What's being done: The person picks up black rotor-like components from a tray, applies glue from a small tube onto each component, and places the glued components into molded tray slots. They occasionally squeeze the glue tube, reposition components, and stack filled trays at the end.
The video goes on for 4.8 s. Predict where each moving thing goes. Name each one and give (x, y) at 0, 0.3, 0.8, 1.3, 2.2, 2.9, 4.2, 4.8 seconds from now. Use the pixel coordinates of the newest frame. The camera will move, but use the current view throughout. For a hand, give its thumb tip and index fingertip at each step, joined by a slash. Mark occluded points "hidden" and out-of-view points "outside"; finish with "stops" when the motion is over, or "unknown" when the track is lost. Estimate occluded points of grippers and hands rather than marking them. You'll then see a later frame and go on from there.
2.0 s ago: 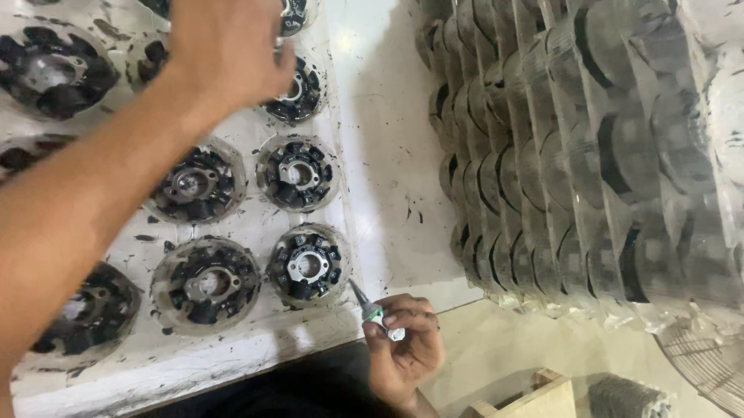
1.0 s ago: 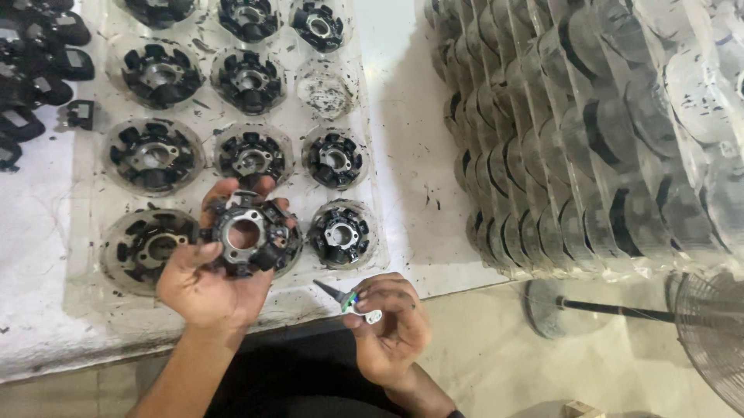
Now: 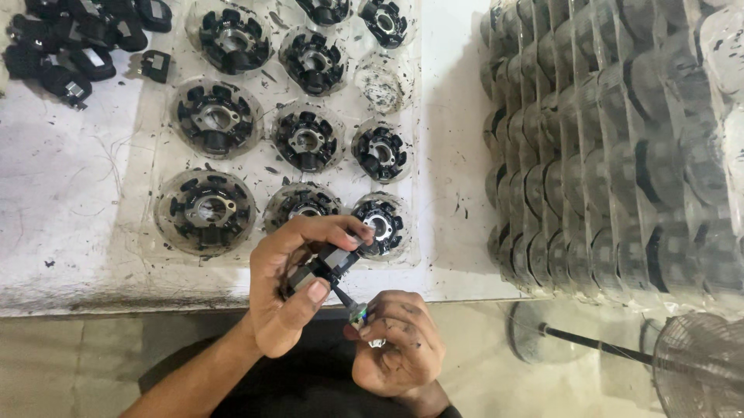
small glue tube with nozzle: (359, 316) (359, 317) (374, 308) (373, 311) (433, 283) (445, 273) (373, 318) (366, 309)
black rotor with metal hub: (320, 265) (321, 263) (314, 261) (320, 264) (364, 100) (384, 87) stops
black rotor with metal hub: (384, 21) (384, 21) (384, 21) (384, 21) (384, 21) (404, 28) (350, 268) (331, 265)
left hand: (321, 284)/(345, 241) (315, 278)/(339, 238) (270, 254)/(309, 215) (280, 246)/(320, 227) (350, 57)/(354, 58) (416, 46)/(395, 14) (322, 283)/(357, 245) (320, 271)/(352, 241)
right hand: (365, 324)/(373, 327) (371, 326)/(374, 327) (369, 313)/(388, 320) (362, 310)/(386, 321) (424, 289)/(445, 290) (433, 279)/(454, 283) (380, 320)/(397, 322) (375, 316)/(384, 315)

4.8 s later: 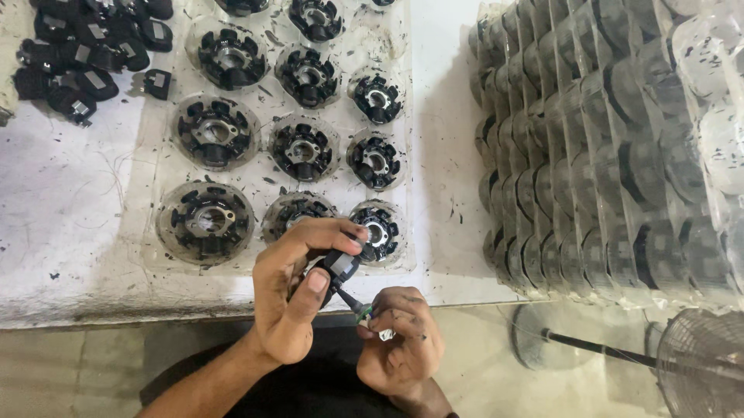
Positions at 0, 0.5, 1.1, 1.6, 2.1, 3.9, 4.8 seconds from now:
small glue tube with nozzle: (365, 313) (369, 319) (388, 311) (379, 317) (379, 313) (425, 267) (349, 337)
black rotor with metal hub: (329, 269) (330, 266) (320, 268) (324, 271) (324, 268) (378, 35) (378, 35)
black rotor with metal hub: hidden hidden hidden hidden hidden outside (304, 296)
left hand: (319, 275)/(349, 246) (316, 264)/(347, 244) (276, 254)/(315, 225) (286, 253)/(323, 233) (290, 241)/(328, 231) outside (284, 307)/(312, 268)
right hand: (373, 320)/(382, 318) (375, 322)/(385, 322) (377, 313)/(403, 322) (377, 316)/(398, 323) (379, 312)/(398, 315) (414, 271)/(433, 277) (353, 334)/(368, 339)

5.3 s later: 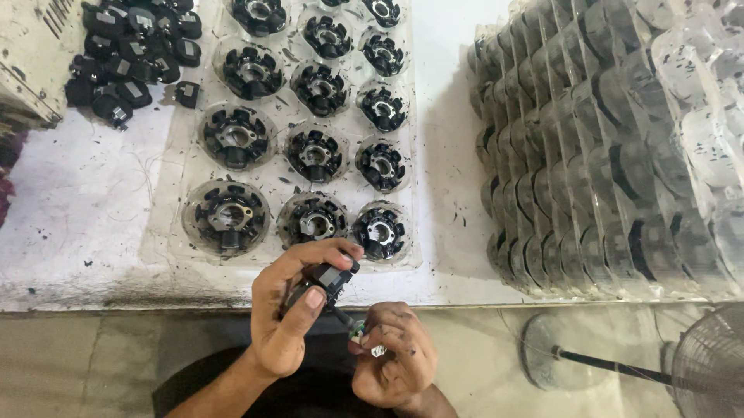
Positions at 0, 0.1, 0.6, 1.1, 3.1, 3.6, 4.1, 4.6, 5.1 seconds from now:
small glue tube with nozzle: (359, 332) (358, 332) (360, 328) (374, 320) (418, 318) (405, 343) (417, 314) (409, 297) (372, 336)
black rotor with metal hub: (320, 286) (317, 283) (306, 262) (312, 256) hidden hidden hidden outside hidden
black rotor with metal hub: outside outside outside outside outside outside outside (314, 164) (342, 275)
left hand: (315, 293)/(339, 264) (314, 290)/(339, 261) (311, 276)/(334, 250) (280, 260)/(318, 233) unknown
right hand: (365, 333)/(374, 332) (363, 332)/(373, 332) (366, 326)/(375, 326) (373, 320)/(390, 320) (410, 320)/(429, 324) (415, 345)/(417, 349) (410, 311)/(426, 322) (398, 299)/(415, 287) (369, 332)/(373, 320)

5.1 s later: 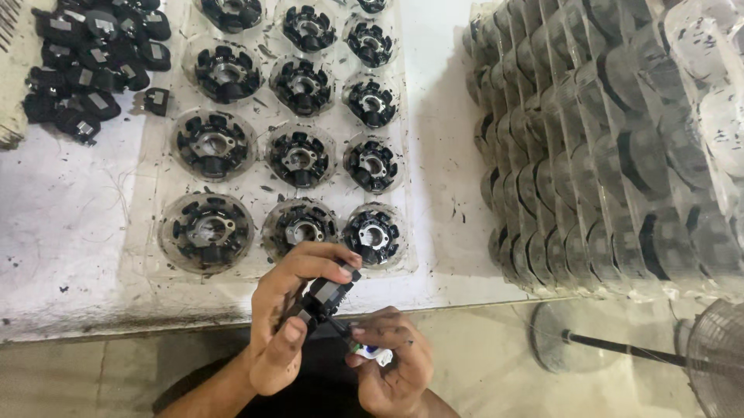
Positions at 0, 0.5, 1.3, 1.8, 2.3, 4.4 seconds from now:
small glue tube with nozzle: (364, 349) (366, 353) (364, 353) (367, 348) (369, 349) (395, 325)
left hand: (299, 324)/(340, 273) (312, 324)/(352, 285) (283, 279)/(321, 254) (275, 266)/(321, 252) (281, 263)/(326, 257) unknown
right hand: (361, 344)/(363, 334) (362, 348)/(361, 338) (359, 343)/(365, 338) (352, 339)/(366, 331) (358, 341)/(367, 337) (386, 327)/(395, 316)

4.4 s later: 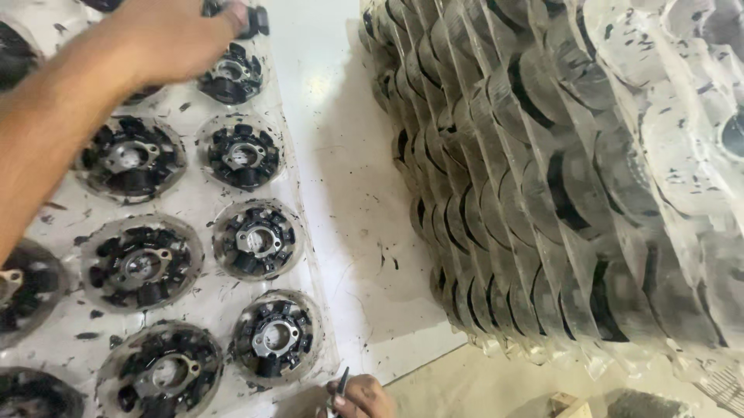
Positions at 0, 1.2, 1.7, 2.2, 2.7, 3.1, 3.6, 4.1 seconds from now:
small glue tube with nozzle: (339, 397) outside outside outside outside (252, 348) (236, 355) (237, 358)
black rotor with metal hub: hidden outside outside outside outside (143, 254) (171, 276) (172, 284)
right hand: (330, 400)/(337, 389) outside outside outside outside (241, 364)/(242, 341) (217, 365)/(225, 343) (215, 361)/(223, 348)

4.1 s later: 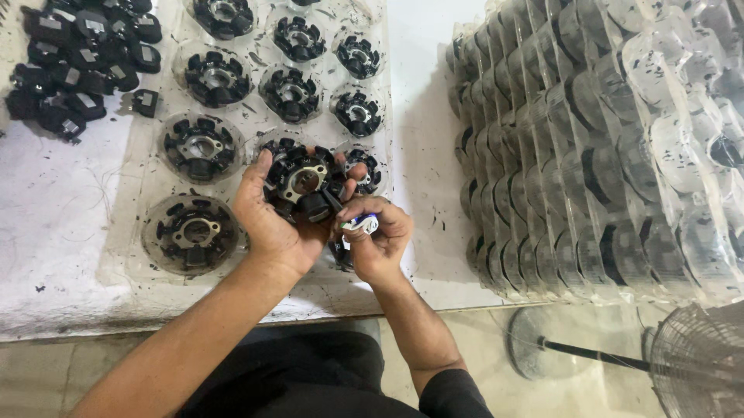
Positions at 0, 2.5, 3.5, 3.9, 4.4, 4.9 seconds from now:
small glue tube with nozzle: (357, 224) (403, 306) (420, 219) (430, 209) (327, 147) outside
black rotor with metal hub: (305, 183) hidden (357, 9) stops
left hand: (263, 152)/(310, 154) (377, 27)/(369, 22) (165, 181)/(137, 137) (200, 193)/(187, 159) (293, 178)/(273, 115) outside
right hand: (346, 220)/(348, 218) (404, 307)/(411, 294) (416, 222)/(416, 215) (427, 207)/(425, 205) (337, 174)/(325, 142) (112, 169)/(83, 117)

